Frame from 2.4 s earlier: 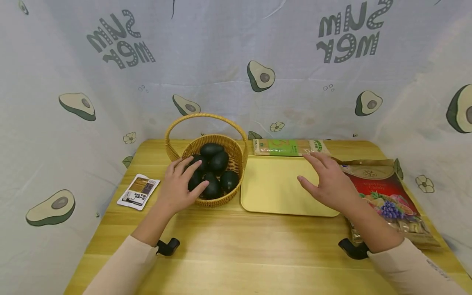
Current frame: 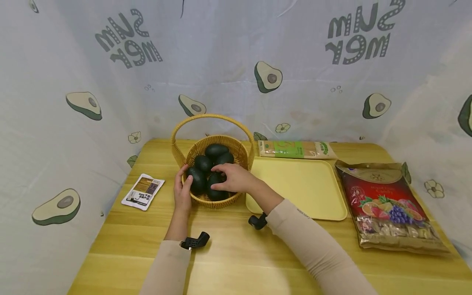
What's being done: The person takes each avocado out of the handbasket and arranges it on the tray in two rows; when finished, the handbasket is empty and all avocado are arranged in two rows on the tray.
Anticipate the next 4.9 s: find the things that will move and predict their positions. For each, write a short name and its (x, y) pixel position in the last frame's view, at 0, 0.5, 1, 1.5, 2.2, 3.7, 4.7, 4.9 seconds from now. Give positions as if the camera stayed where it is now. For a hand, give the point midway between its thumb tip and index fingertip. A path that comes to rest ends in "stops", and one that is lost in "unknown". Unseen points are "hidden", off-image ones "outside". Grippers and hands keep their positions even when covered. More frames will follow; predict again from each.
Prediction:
dark green avocado: (215, 187) (214, 188) (213, 188) (213, 189) (213, 186) (237, 177) (269, 172) (268, 167)
right hand: (219, 180) (215, 184) (214, 186) (215, 189) (215, 181) (248, 165) (279, 166) (279, 163)

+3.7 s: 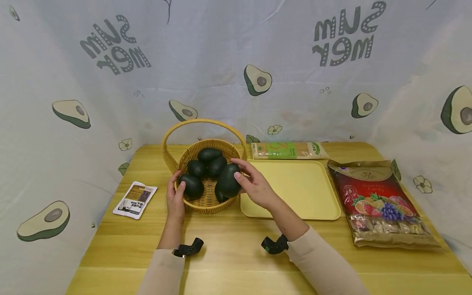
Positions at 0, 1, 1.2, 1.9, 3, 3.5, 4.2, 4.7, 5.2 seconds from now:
dark green avocado: (229, 180) (262, 174) (261, 170) (252, 164) stops
right hand: (241, 168) (272, 168) (271, 164) (259, 160) (259, 160) (265, 155) (267, 157) (249, 164) (227, 170)

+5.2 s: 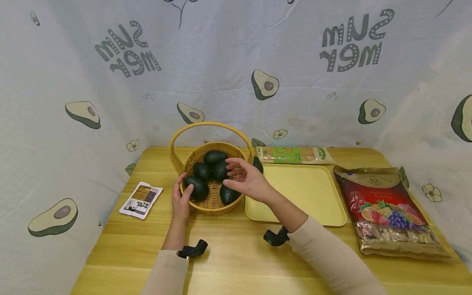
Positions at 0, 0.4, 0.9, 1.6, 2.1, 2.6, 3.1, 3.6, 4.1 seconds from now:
dark green avocado: (197, 188) (197, 188) (197, 188) (195, 187) (197, 186) (202, 179) (208, 177) (220, 178) (245, 176)
right hand: (233, 173) (215, 176) (202, 181) (200, 187) (202, 185) (207, 177) (215, 174) (228, 175) (254, 172)

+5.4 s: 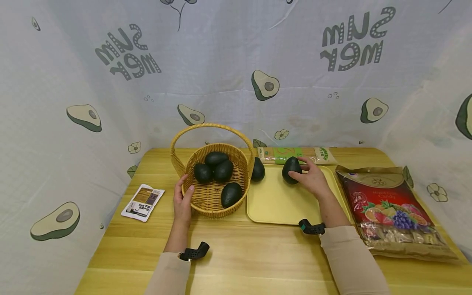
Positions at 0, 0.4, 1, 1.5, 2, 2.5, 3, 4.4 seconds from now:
right hand: (303, 165) (302, 165) (302, 163) (303, 166) (302, 166) (303, 166) (304, 165) (262, 172)

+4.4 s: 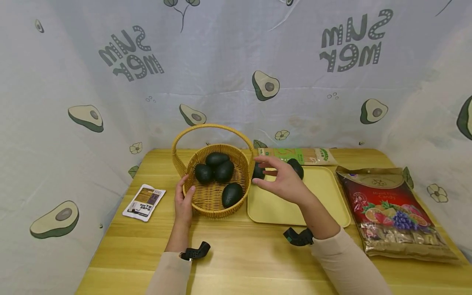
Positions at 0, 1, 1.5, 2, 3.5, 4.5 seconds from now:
dark green avocado: (232, 195) (232, 195) (226, 197) (219, 200) (241, 186) (299, 175)
right hand: (263, 171) (228, 191) (229, 197) (227, 202) (251, 186) (310, 172)

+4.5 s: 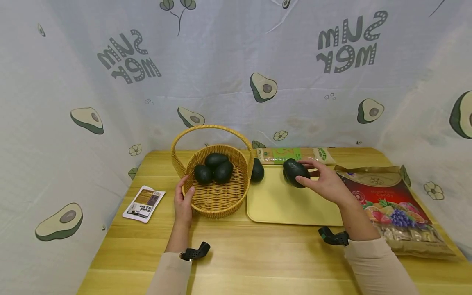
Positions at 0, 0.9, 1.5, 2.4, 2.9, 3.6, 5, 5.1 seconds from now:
dark green avocado: (296, 174) (326, 172) stops
right hand: (307, 170) (339, 166) (336, 167) (334, 170) (333, 168) (333, 168) (267, 170) (256, 172)

